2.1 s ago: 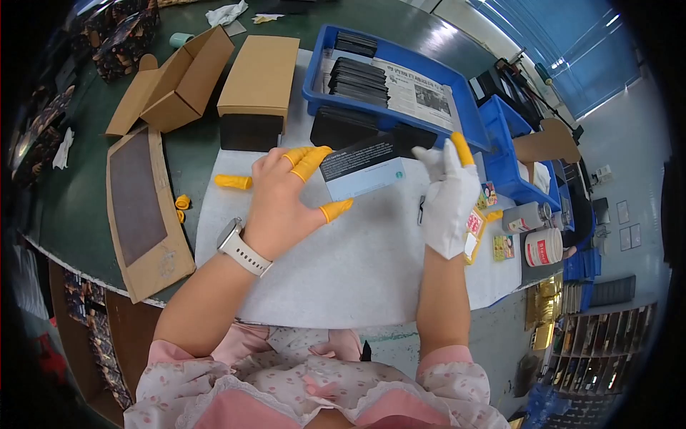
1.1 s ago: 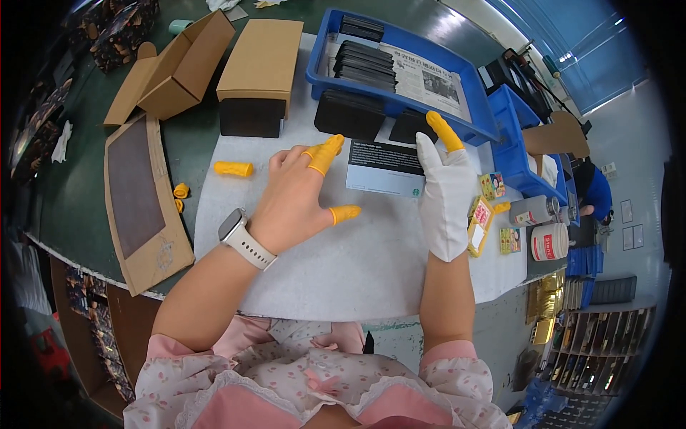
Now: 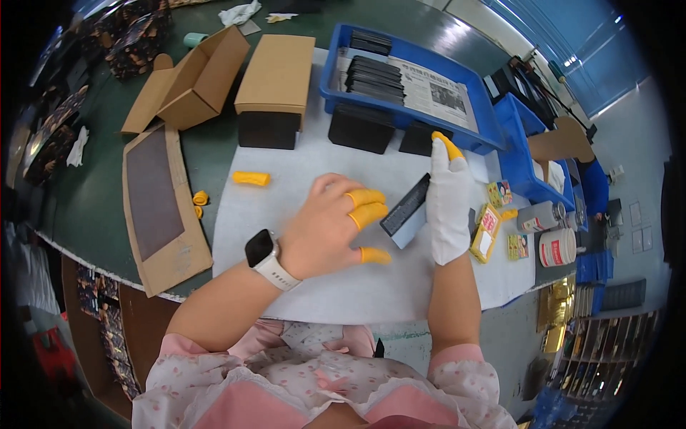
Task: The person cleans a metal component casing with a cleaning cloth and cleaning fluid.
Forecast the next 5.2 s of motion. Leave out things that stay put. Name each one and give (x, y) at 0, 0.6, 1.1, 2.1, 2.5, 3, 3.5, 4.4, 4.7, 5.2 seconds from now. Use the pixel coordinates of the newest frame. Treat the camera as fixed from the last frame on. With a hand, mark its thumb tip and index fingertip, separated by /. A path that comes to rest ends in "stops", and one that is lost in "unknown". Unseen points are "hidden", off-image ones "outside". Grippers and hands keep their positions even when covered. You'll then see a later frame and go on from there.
black and light blue metal card: (407, 211) (376, 239) (359, 232) (367, 218) (357, 220) (351, 220) (353, 229) (344, 232) (348, 231) (349, 229)
white cleaning cloth: (305, 337) (305, 337) (305, 337) (304, 330) (331, 347) (588, 316) (588, 186) (591, 157) (551, 185) (555, 181)
left hand: (374, 253)/(386, 206) (368, 275)/(398, 196) (359, 261)/(373, 194) (367, 246)/(381, 182) (356, 251)/(373, 186) (348, 252)/(365, 188) (347, 268)/(358, 198) (343, 263)/(360, 200) (347, 264)/(362, 202) (343, 261)/(367, 200)
right hand: (435, 141)/(432, 147) (389, 152)/(376, 149) (418, 157)/(406, 157) (296, 302)/(299, 290) (311, 335)/(310, 333) (610, 305)/(609, 280) (595, 167)/(594, 167) (584, 165)/(584, 162) (560, 180)/(565, 173) (566, 171)/(569, 176)

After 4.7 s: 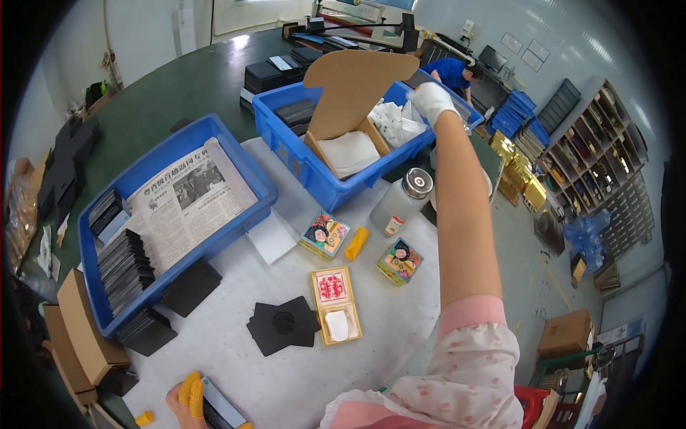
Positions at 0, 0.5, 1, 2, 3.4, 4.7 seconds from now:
white cleaning cloth: (405, 120) (405, 115) (503, 22) outside outside outside
right hand: (413, 103)/(413, 90) (411, 90)/(419, 89) outside outside (339, 426)/(308, 424) outside

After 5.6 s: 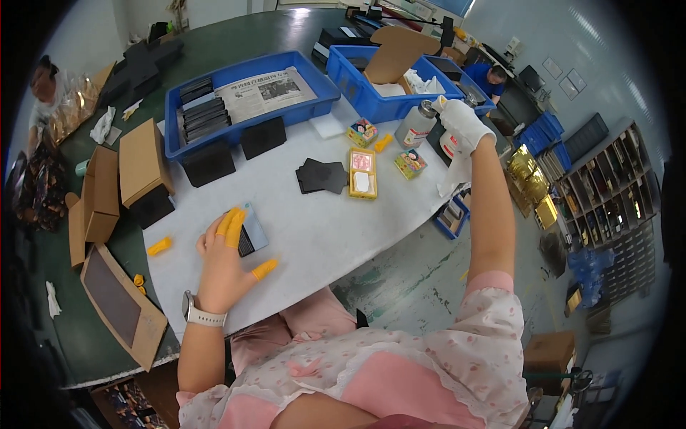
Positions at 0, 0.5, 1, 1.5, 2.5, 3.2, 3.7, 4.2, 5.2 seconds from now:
black and light blue metal card: (248, 230) (248, 230) (248, 230) (248, 230) (255, 239) (265, 252) stops
white cleaning cloth: (454, 159) (456, 161) (433, 192) (395, 204) (345, 247) (330, 248) (318, 244) (320, 266) (312, 250)
left hand: (268, 266)/(241, 216) (263, 262)/(240, 216) (299, 271)/(291, 236) (380, 251)/(367, 209) (267, 268)/(241, 209) (279, 272)/(254, 218) (284, 273)/(251, 216) (280, 270)/(248, 219) (281, 267)/(254, 238)
right hand: (437, 110)/(439, 116) (443, 112)/(444, 116) (417, 148)/(414, 149) (383, 187)/(384, 186) (327, 225)/(312, 210) (305, 236)/(302, 222) (287, 225)/(286, 199) (323, 274)/(324, 264) (316, 259)/(304, 246)

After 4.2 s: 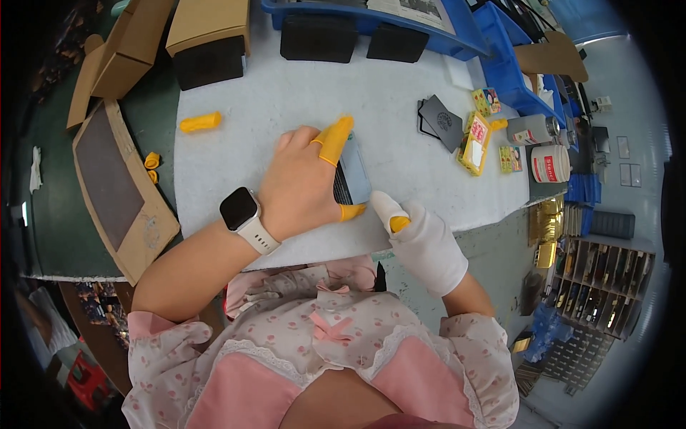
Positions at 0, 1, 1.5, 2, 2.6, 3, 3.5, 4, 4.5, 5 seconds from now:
white cleaning cloth: (394, 217) (396, 197) (388, 218) (369, 158) (369, 167) (365, 150) (398, 147) (403, 199) (422, 212) (483, 193)
left hand: (349, 202)/(343, 127) (355, 201)/(345, 156) (350, 200)/(341, 154) (355, 201)/(340, 163) (353, 202)/(340, 165) (352, 203)/(341, 164) (351, 200)/(348, 116) (340, 185)/(349, 125) (347, 189)/(345, 136) (346, 187)/(342, 141)
right hand: (395, 228)/(399, 217) (396, 208)/(389, 188) (394, 231)/(398, 217) (377, 181)/(373, 172) (381, 189)/(369, 166) (372, 167)/(368, 157) (369, 138)/(380, 115) (400, 165)/(391, 148) (441, 171)/(442, 156) (488, 166)/(487, 171)

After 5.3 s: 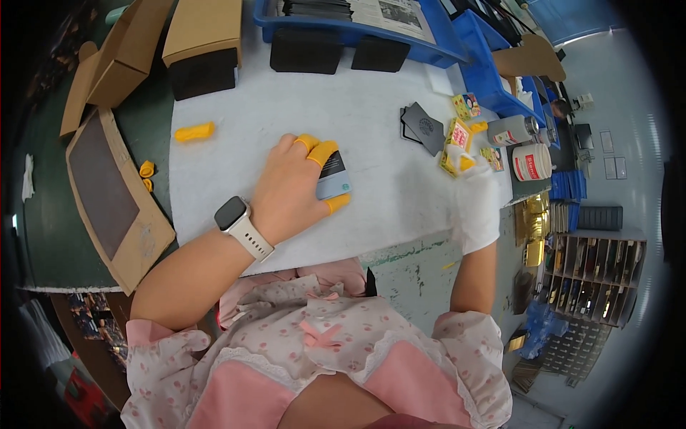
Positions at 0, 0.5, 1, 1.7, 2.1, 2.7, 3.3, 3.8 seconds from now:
white cleaning cloth: (461, 188) (370, 191) (372, 192) (384, 202) (382, 199) (367, 192) (379, 197) (380, 218)
left hand: (333, 194)/(327, 150) (328, 196)/(326, 156) (327, 197)/(326, 158) (326, 199)/(323, 160) (331, 199)/(327, 156) (326, 199)/(327, 157) (346, 197)/(342, 154) (351, 223)/(354, 212)
right hand: (457, 172)/(451, 163) (372, 192)/(355, 179) (365, 194)/(359, 182) (374, 200)/(368, 189) (374, 197)/(365, 186) (364, 195)/(361, 186) (390, 172)/(370, 160) (401, 218)/(377, 205)

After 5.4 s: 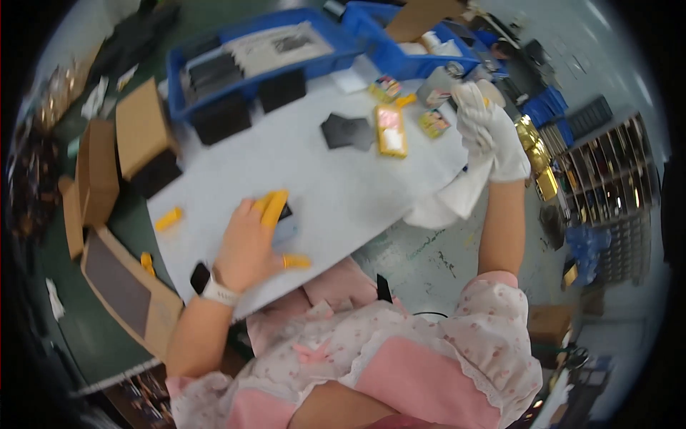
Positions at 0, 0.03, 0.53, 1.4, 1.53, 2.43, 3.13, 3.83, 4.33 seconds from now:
black and light blue metal card: (282, 222) (282, 222) (282, 246) (285, 227) (284, 227) (285, 223) (290, 224) (286, 222) (285, 220)
white cleaning cloth: (463, 172) (464, 175) (363, 224) (343, 231) (341, 232) (410, 208) (429, 185) (344, 231) (335, 229)
left hand: (298, 247)/(277, 190) (298, 250)/(280, 191) (280, 269)/(284, 219) (311, 244)/(296, 201) (310, 242)/(297, 202) (309, 242)/(298, 199) (304, 239)/(290, 204) (298, 239)/(293, 203) (298, 239)/(292, 205)
right hand: (466, 107)/(457, 100) (459, 122)/(448, 113) (347, 219)/(336, 216) (327, 200)/(319, 183) (336, 236)/(321, 218) (399, 173)/(391, 163) (417, 152)/(418, 155) (355, 242)/(350, 226) (343, 233)/(345, 220)

